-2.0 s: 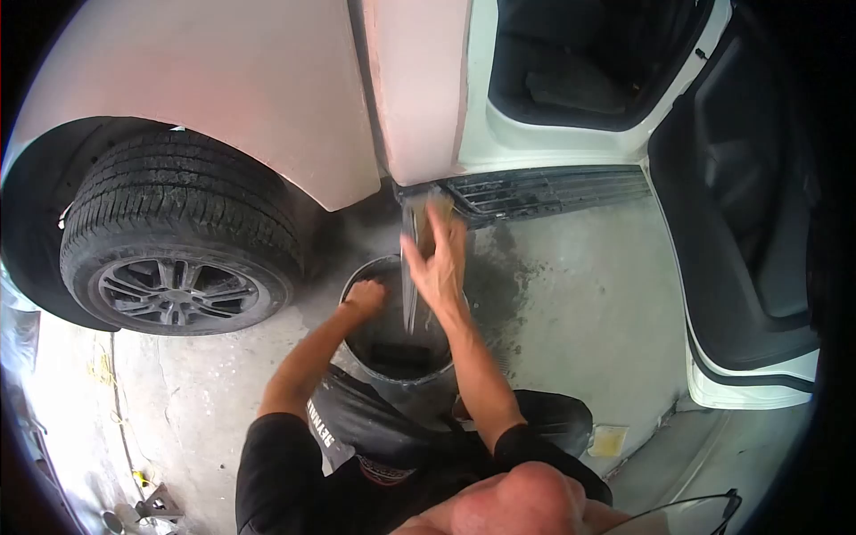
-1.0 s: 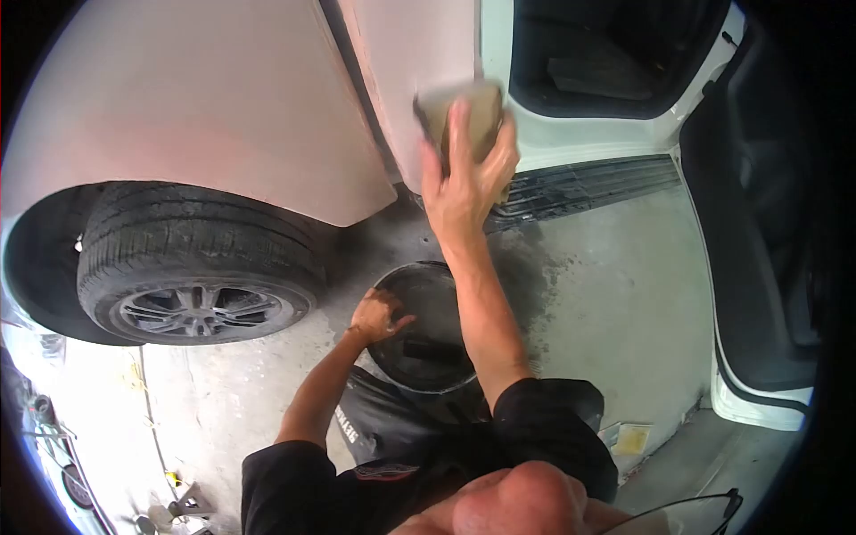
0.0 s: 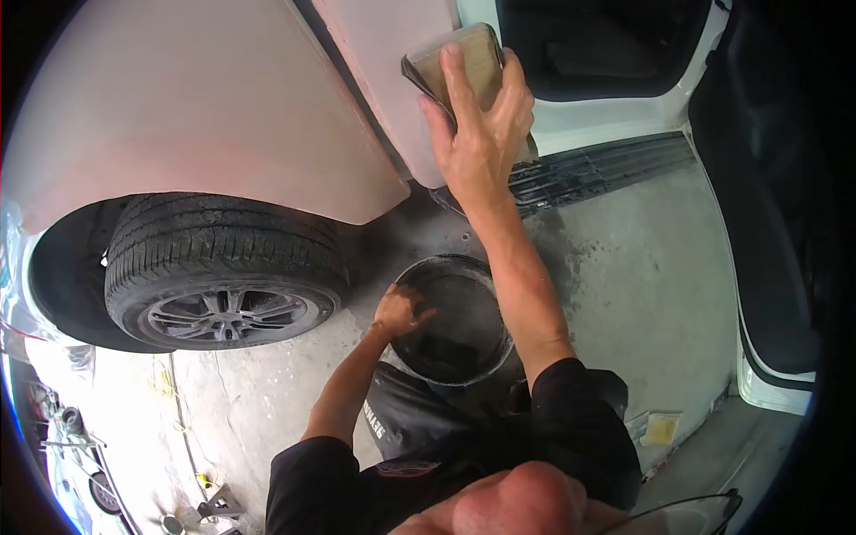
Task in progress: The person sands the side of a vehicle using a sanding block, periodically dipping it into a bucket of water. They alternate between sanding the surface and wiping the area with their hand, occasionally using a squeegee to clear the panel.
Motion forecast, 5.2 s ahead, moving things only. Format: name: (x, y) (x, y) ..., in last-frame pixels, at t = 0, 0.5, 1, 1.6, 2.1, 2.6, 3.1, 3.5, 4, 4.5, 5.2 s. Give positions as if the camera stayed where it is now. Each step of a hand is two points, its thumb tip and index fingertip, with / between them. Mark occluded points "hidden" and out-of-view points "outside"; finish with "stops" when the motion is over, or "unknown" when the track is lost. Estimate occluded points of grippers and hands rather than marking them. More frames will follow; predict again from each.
sanding block wrapped in sandpaper: (464, 87) (519, 61) (456, 84) (439, 142) (426, 81) (433, 138) (407, 54) (435, 63) (465, 108) (476, 137) (470, 140)
right hand: (429, 108)/(449, 57) (465, 65)/(519, 11) (415, 101)/(437, 48) (404, 153)/(414, 107) (391, 104)/(398, 52) (402, 140)/(404, 97) (368, 83)/(366, 20) (397, 84)/(402, 22) (426, 128)/(443, 80) (437, 151)/(457, 106) (438, 155)/(455, 116)

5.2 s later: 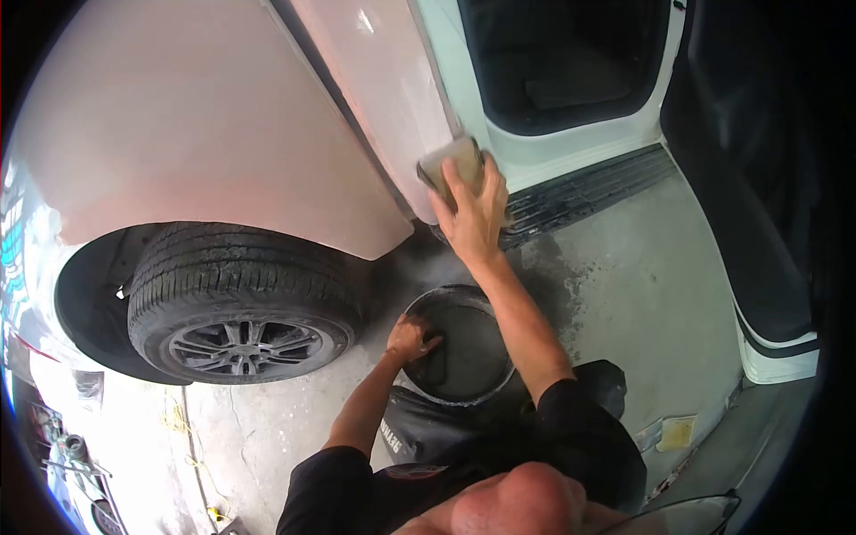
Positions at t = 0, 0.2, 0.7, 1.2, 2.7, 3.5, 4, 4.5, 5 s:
sanding block wrapped in sandpaper: (459, 178) (430, 101) (429, 173) (408, 132) (457, 151) (434, 86) (427, 147) (421, 173) (403, 95)
right hand: (434, 192)/(445, 159) (402, 121)/(411, 74) (403, 188)/(406, 151) (375, 149)/(371, 97) (428, 165)/(443, 123) (407, 112)/(415, 63) (404, 168)/(406, 130) (394, 180)/(393, 145) (375, 115)/(372, 63)

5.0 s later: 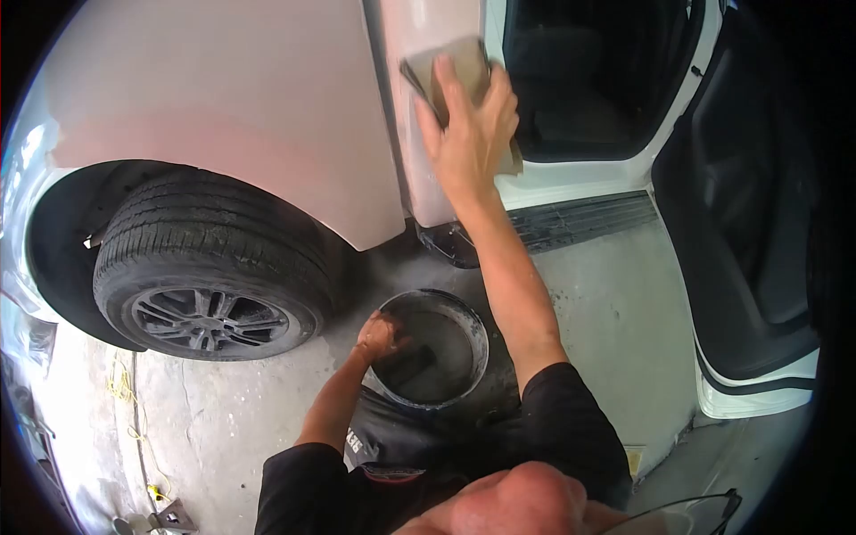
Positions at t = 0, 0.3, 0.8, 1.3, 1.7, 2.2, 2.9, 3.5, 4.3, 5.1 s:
sanding block wrapped in sandpaper: (456, 96) (461, 177) (487, 109) (481, 139) (503, 262) (531, 289) (516, 290) stops
left hand: (408, 341)/(399, 330) (407, 342)/(397, 328) (409, 341)/(399, 329) (408, 341)/(398, 329) (425, 345)/(414, 346) (421, 348)/(414, 347) (455, 211)/(492, 172) (491, 77)/outside (448, 253)/(456, 198) (475, 150)/(448, 92)
right hand: (421, 108)/(440, 58) (432, 184)/(451, 149) (448, 121)/(480, 78) (446, 144)/(471, 105) (517, 234)/(537, 225) (550, 261)/(557, 255) (531, 258)/(540, 250) stops

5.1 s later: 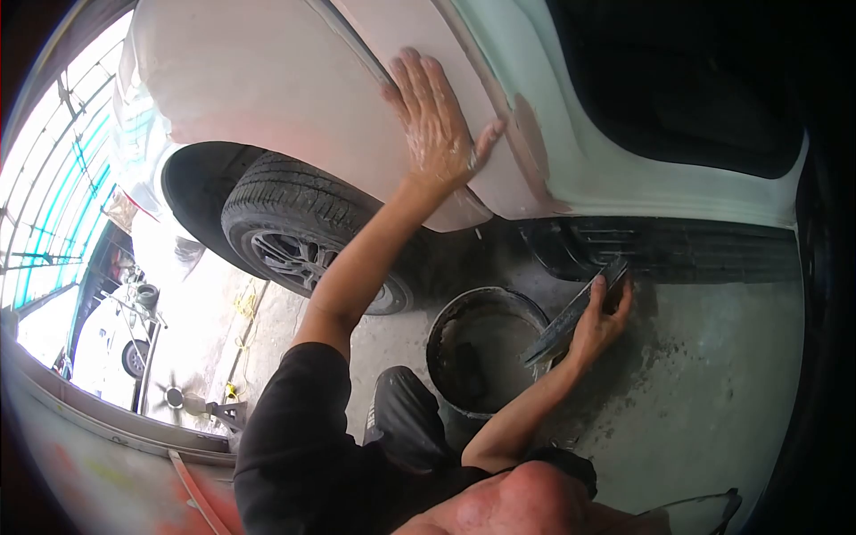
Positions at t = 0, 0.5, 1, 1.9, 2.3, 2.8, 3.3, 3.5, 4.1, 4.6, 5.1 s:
sanding block wrapped in sandpaper: (579, 314) (578, 315) (581, 317) (518, 352) (511, 391) (507, 390) (521, 379) (529, 370) (512, 382) (499, 384) (505, 372)
left hand: (503, 124)/(426, 60) (522, 229)/(487, 160) (507, 87)/(429, 16) (482, 344)/(483, 337) (505, 362)/(507, 356) (478, 321)/(479, 300) (460, 297)/(451, 287) (461, 297)/(453, 292) (460, 296)/(453, 298) stops
right hand: (600, 278)/(624, 273) (601, 278)/(624, 275) (604, 281)/(628, 278) (510, 313)/(529, 299) (499, 356)/(517, 354) (493, 350)/(512, 355) (499, 360)/(508, 356) (494, 372)/(497, 368) (485, 388)/(484, 385) (474, 356)/(487, 348) (489, 332)/(506, 335)

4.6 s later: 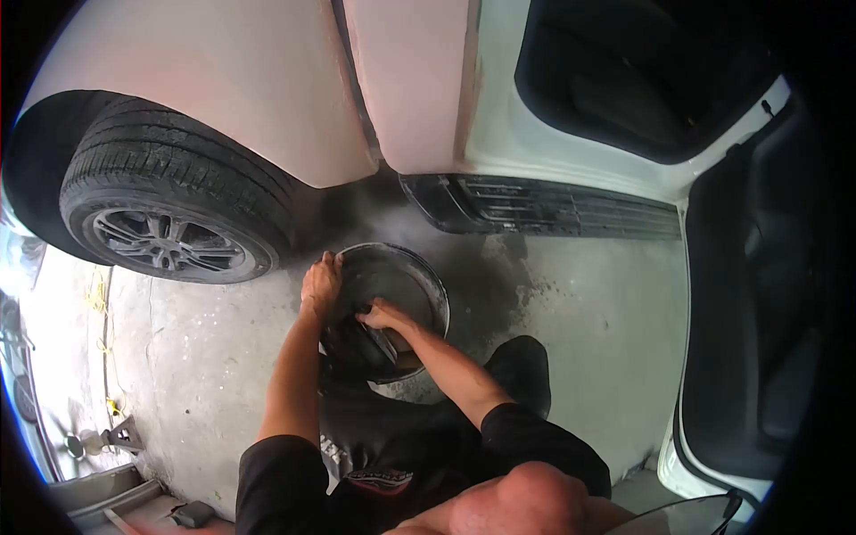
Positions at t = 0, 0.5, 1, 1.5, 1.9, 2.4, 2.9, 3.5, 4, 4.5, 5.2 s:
sanding block wrapped in sandpaper: (388, 340) (394, 328) (420, 227) outside outside outside outside (498, 13) outside outside outside
right hand: (356, 316)/(365, 304) (372, 291)/(385, 289) (389, 229)/(416, 185) outside outside unknown

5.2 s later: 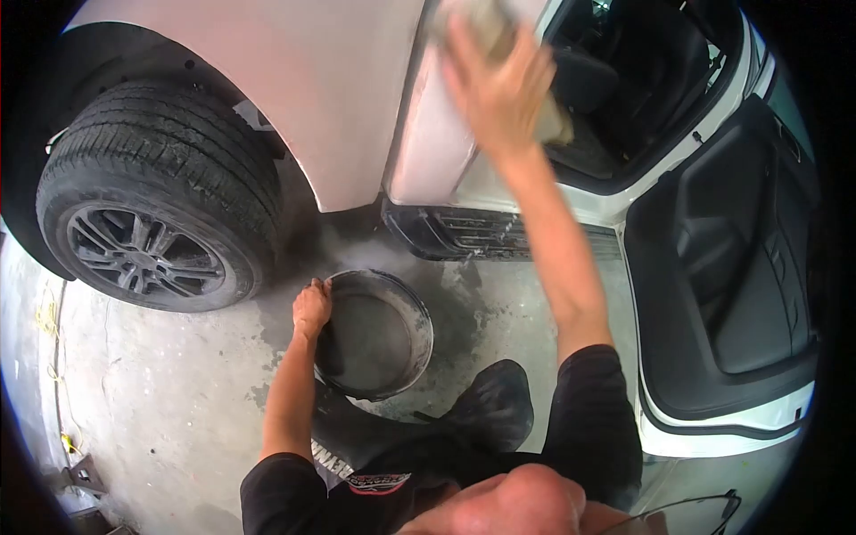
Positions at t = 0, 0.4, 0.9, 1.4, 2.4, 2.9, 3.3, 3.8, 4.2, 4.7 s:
sanding block wrapped in sandpaper: (498, 64) (500, 92) (551, 44) (570, 73) (516, 137) (503, 132) (485, 135) (470, 127) (482, 139) (472, 126)
right hand: (449, 60)/(446, 17) (457, 83)/(443, 54) (491, 26)/outside (487, 39)/(488, 1) (474, 141)/(485, 116) (467, 127)/(463, 101) (451, 127)/(443, 103) (433, 124)/(415, 98) (450, 137)/(433, 121) (440, 115)/(421, 91)

